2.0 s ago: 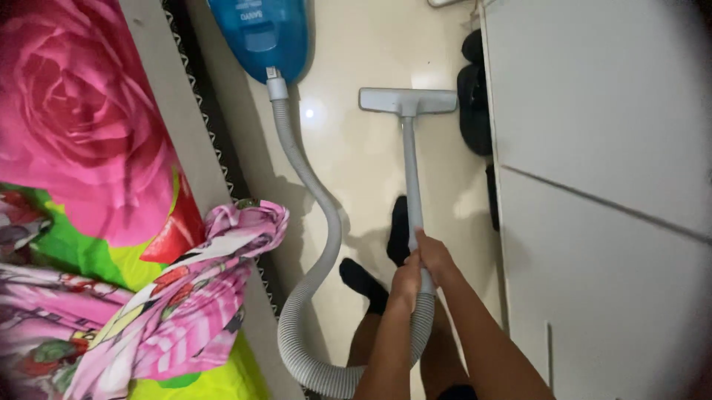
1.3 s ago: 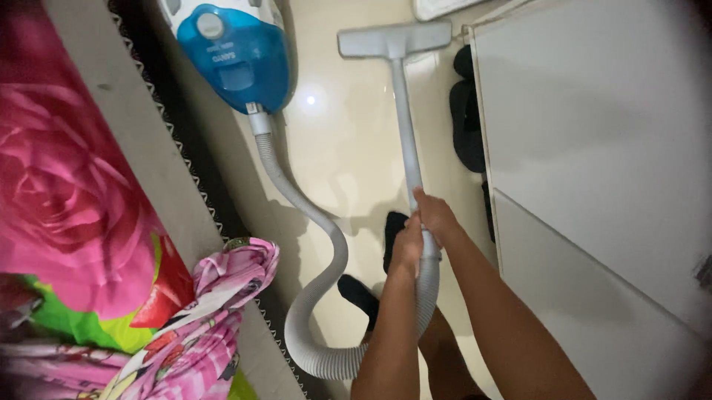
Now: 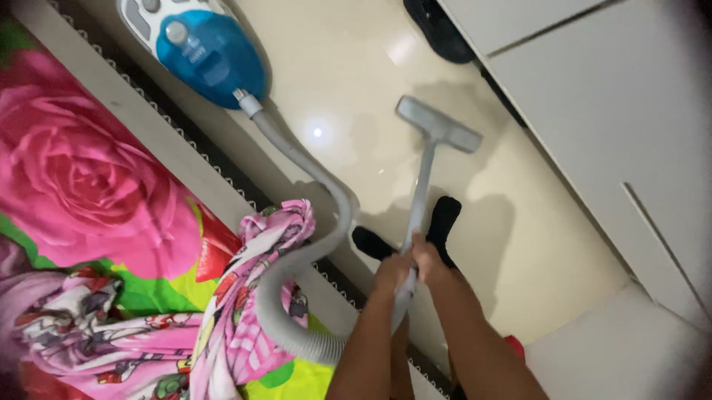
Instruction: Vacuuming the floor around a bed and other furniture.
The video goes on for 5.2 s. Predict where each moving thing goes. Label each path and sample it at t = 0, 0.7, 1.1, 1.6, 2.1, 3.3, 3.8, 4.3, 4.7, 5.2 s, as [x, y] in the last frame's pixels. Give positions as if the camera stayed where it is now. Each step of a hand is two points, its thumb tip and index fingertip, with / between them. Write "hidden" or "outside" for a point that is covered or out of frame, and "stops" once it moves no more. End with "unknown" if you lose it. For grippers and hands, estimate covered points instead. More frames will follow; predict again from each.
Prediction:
grey vacuum wand with floor nozzle and hose: [422, 191] [396, 207] [363, 179] [352, 122] [322, 44] outside outside outside outside outside
left hand: [408, 260]/[410, 252] [419, 281]/[440, 301] [397, 253]/[420, 283] [385, 185]/[413, 195] [360, 104]/[381, 121] outside outside outside/[225, 22] outside outside
right hand: [417, 230]/[409, 245] [416, 260]/[421, 279] [390, 229]/[398, 252] [386, 168]/[398, 187] [359, 86]/[376, 110] outside outside outside/[223, 11] [180, 6]/[170, 37] outside

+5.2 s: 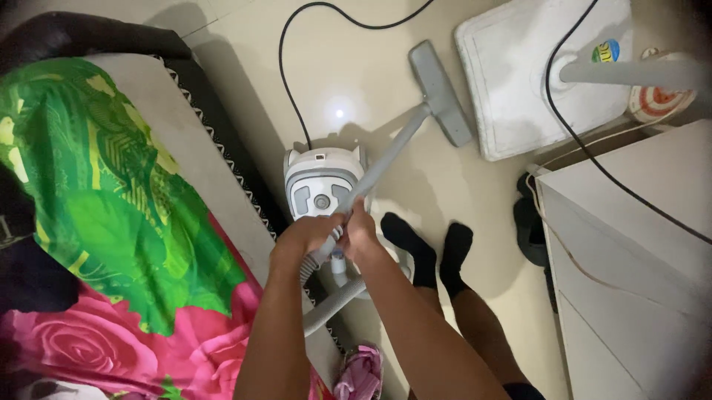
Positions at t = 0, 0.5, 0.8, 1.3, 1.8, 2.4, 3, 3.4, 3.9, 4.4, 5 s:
grey vacuum wand with floor nozzle and hose: [387, 158] [396, 147] [389, 162] [396, 158] [385, 126] [402, 82] [383, 116] [403, 90] [435, 38] outside outside
left hand: [339, 223]/[343, 224] [348, 202]/[337, 216] [347, 238]/[348, 257] [376, 249]/[385, 251] [382, 232]/[383, 227] [409, 177]/[432, 200] [395, 204]/[422, 234] [414, 173]/[433, 191] [423, 127]/[431, 153] [425, 84]/[407, 104] [466, 24]/[456, 44]
right hand: [361, 199]/[339, 207] [371, 186]/[355, 200] [367, 217]/[348, 236] [389, 217]/[377, 248] [387, 193]/[380, 219] [416, 145]/[416, 176] [401, 179]/[397, 203] [417, 150]/[413, 180] [432, 109]/[419, 144] [433, 73]/[408, 95] [478, 32]/[453, 62]

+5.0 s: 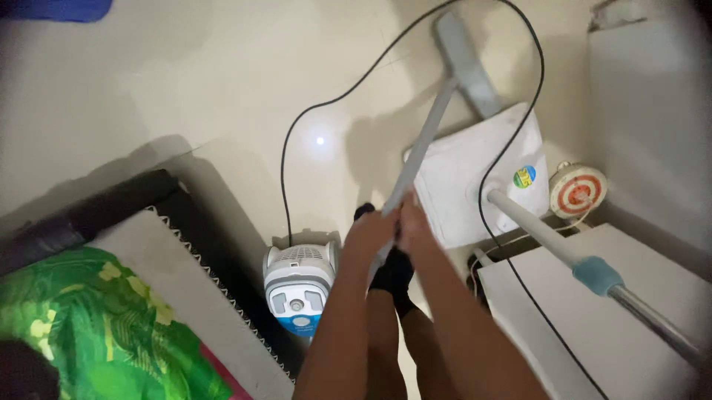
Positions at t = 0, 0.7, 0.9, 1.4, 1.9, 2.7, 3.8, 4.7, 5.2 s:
grey vacuum wand with floor nozzle and hose: [423, 142] [331, 192] [267, 195] [233, 143] [198, 60] outside [175, 25] outside [199, 6]
left hand: [392, 217]/[389, 217] [315, 298]/[332, 306] [274, 292]/[297, 292] [246, 225]/[280, 240] [208, 154]/[234, 155] [178, 66]/[217, 94] [173, 114]/[211, 124] [215, 84]/[237, 94] [193, 105]/[221, 115]
right hand: [410, 191]/[393, 209] [342, 260]/[330, 278] [300, 250]/[304, 271] [266, 199]/[278, 222] [234, 128]/[249, 160] [201, 38]/[223, 78] [222, 99]/[243, 135] [233, 55]/[251, 94] [242, 88]/[259, 118]

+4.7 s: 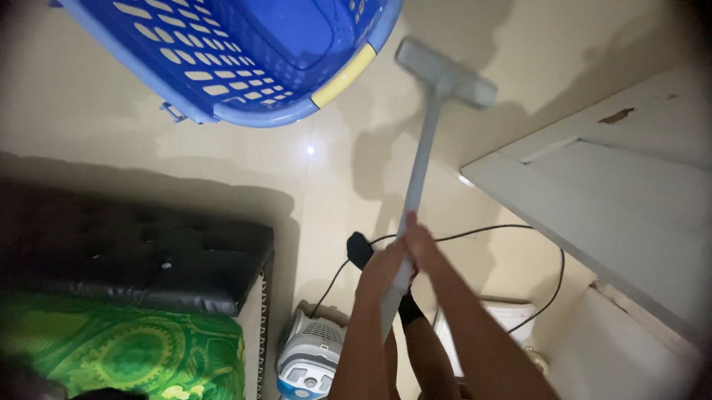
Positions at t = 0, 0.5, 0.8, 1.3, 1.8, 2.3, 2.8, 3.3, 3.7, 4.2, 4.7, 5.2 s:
grey vacuum wand with floor nozzle and hose: [422, 158] [415, 177] [430, 150] [433, 143] [347, 257] [298, 208] [332, 281] [339, 328] [330, 351] [325, 374] outside outside
blue and white vacuum cleaner canister: [308, 358] [308, 358] [308, 358] [308, 358] [308, 358] [308, 358] [308, 358] [308, 358] [311, 370] outside outside [314, 364]
left hand: [401, 243]/[401, 244] [392, 266]/[404, 279] [410, 241]/[418, 261] [413, 226]/[425, 246] [348, 358]/[369, 384] [336, 291]/[371, 297] [376, 357]/[401, 365] [380, 396]/[384, 396] outside outside outside outside
right hand: [412, 213]/[401, 236] [403, 237]/[394, 252] [419, 207]/[406, 231] [423, 201]/[412, 226] [352, 320]/[360, 330] [342, 247]/[365, 261] [371, 312]/[394, 317] [348, 361]/[354, 345] [321, 361]/[320, 339] [313, 358]/[311, 350] outside [342, 359]/[352, 355]

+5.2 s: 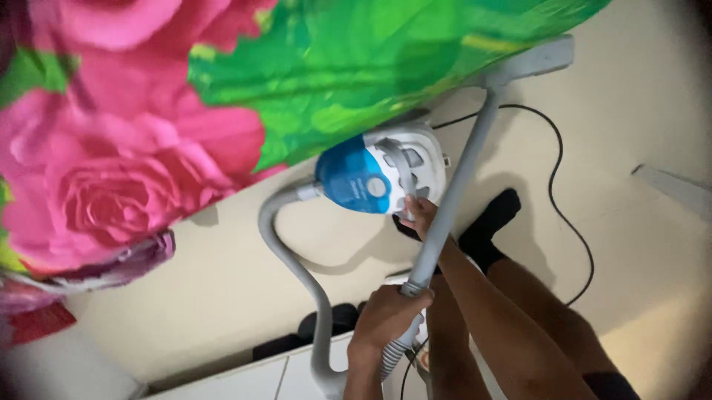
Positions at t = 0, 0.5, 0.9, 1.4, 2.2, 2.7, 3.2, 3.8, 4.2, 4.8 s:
grey vacuum wand with floor nozzle and hose: [461, 180] [597, 153] [591, 200] [615, 208] [623, 238] [622, 231] [618, 173] outside outside outside
blue and white vacuum cleaner canister: [380, 172] [477, 166] [517, 180] [571, 211] [580, 267] stops
left hand: [428, 294]/[415, 317] [531, 267]/[502, 287] [520, 268]/[488, 280] [545, 274]/[515, 288] [570, 296]/[544, 307] [580, 298]/[552, 313] [612, 263]/[578, 275] outside/[668, 127] outside outside
right hand: [411, 196]/[405, 204] [455, 211]/[457, 211] [518, 219]/[500, 229] [570, 248]/[549, 249] [581, 305]/[562, 305] [520, 261]/[519, 256] [576, 224]/[551, 223] [690, 58]/[649, 74] outside outside

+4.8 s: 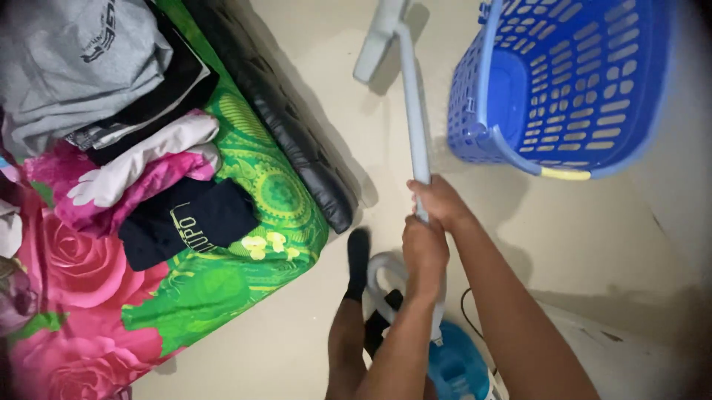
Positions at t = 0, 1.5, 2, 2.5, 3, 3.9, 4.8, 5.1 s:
grey vacuum wand with floor nozzle and hose: [415, 117] [383, 115] [379, 99] [385, 63] [390, 53] outside outside [337, 7]
left hand: [433, 214]/[422, 222] [382, 166]/[375, 182] [406, 143]/[401, 149] [409, 110]/[406, 117] [400, 104]/[393, 112] outside [361, 32]/[362, 43] [362, 45]/[379, 71]
right hand: [411, 184]/[413, 189] [402, 171]/[399, 183] [406, 176]/[404, 181] [407, 160]/[402, 164] [356, 185]/[367, 180] [368, 78]/[388, 66] [387, 27]/[398, 41] [375, 49]/[383, 78]

